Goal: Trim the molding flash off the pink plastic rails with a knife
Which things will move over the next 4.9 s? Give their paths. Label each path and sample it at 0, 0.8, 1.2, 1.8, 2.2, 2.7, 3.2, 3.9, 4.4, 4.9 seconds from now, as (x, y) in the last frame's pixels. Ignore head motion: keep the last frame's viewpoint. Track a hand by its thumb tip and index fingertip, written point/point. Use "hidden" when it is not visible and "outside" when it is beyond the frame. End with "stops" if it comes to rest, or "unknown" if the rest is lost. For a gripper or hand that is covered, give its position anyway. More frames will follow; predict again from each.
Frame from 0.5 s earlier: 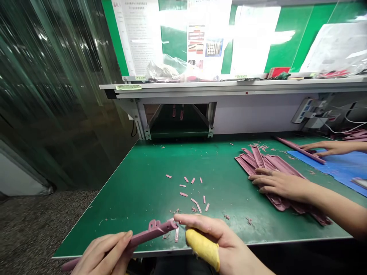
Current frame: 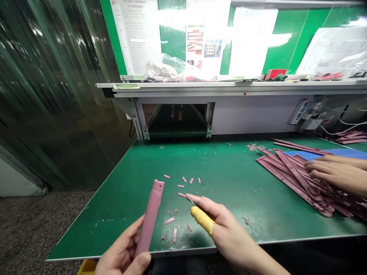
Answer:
pink plastic rail: hidden (167, 255) (152, 239) (168, 242) (169, 233) (171, 240) (164, 241) (168, 235) stops
red-handled trimming knife: (198, 208) (182, 237) (186, 227) (192, 213) (207, 185) (189, 199) outside (194, 204) (189, 210) (190, 213)
right hand: (194, 212)/(185, 197) (167, 250)/(184, 248) unknown

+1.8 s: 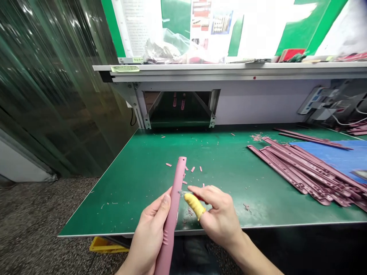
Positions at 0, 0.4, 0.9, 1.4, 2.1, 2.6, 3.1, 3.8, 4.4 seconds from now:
pink plastic rail: (171, 223) (172, 215) (173, 221) (166, 221) (171, 216) (174, 216) (173, 216) (125, 212) (140, 208)
red-handled trimming knife: (194, 197) (210, 171) (192, 185) (174, 273) (197, 189) (191, 194) (193, 197) (187, 248) (205, 241)
left hand: (173, 194)/(177, 187) (180, 213)/(177, 199) (177, 211)/(176, 200) (174, 183)/(174, 174) (171, 208)/(174, 197) (171, 217)/(174, 204) (174, 214)/(174, 199) (146, 239)/(144, 205) (149, 209)/(122, 183)
right hand: (193, 199)/(187, 189) (210, 173)/(199, 169) (178, 196)/(193, 192) outside (186, 193)/(181, 185) (183, 195)/(189, 210) (185, 195)/(190, 205) (171, 253)/(164, 252) (175, 245)/(177, 249)

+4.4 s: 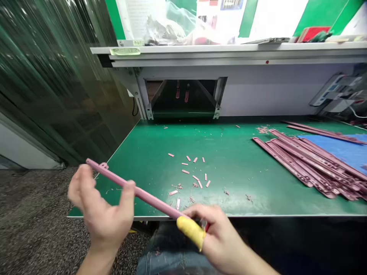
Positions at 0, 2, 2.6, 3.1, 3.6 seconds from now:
pink plastic rail: (140, 193) (174, 215) (154, 197) (158, 196) (155, 193)
red-handled trimming knife: (205, 225) (217, 190) (174, 242) (172, 250) hidden
left hand: (149, 195)/(121, 168) (167, 235)/(169, 201) (159, 174)/(160, 171) (155, 175)/(168, 167) (161, 175)/(159, 166)
right hand: (175, 229)/(177, 232) (206, 185)/(202, 196) outside/(171, 254) outside/(168, 257) unknown

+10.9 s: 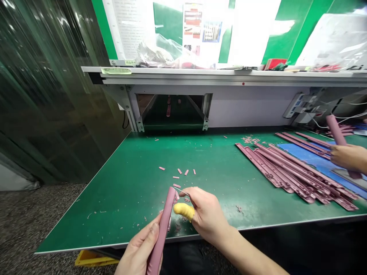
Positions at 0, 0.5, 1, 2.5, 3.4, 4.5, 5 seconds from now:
pink plastic rail: (161, 237) (162, 237) (136, 224) (160, 230) (112, 216) (125, 225) (132, 214)
red-handled trimming knife: (188, 197) (181, 212) hidden (184, 188) (166, 267) (203, 226) (194, 228)
left hand: (164, 223)/(167, 214) (165, 217)/(167, 208) (149, 182)/(151, 174) (164, 218)/(167, 200) (109, 209)/(112, 185) (153, 248)/(170, 227) (159, 237)/(162, 231)
right hand: (178, 205)/(181, 202) (167, 222)/(185, 221) outside (166, 208)/(179, 193) outside/(160, 268) (181, 242)/(187, 246) unknown

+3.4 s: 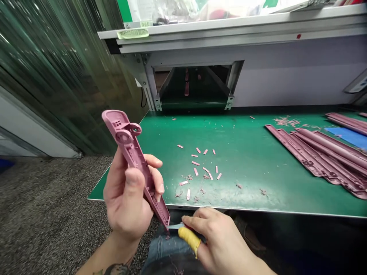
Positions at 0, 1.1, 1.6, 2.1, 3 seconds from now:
pink plastic rail: (141, 172) (151, 186) (156, 179) (143, 195) (134, 213)
red-handled trimming knife: (186, 225) (229, 197) (218, 198) (208, 199) (215, 197)
left hand: (137, 165)/(138, 143) (176, 208)/(193, 194) (182, 201)/(184, 196) (171, 205)/(183, 185) (167, 214)/(182, 194)
right hand: (187, 233)/(180, 225) (206, 207)/(210, 212) unknown

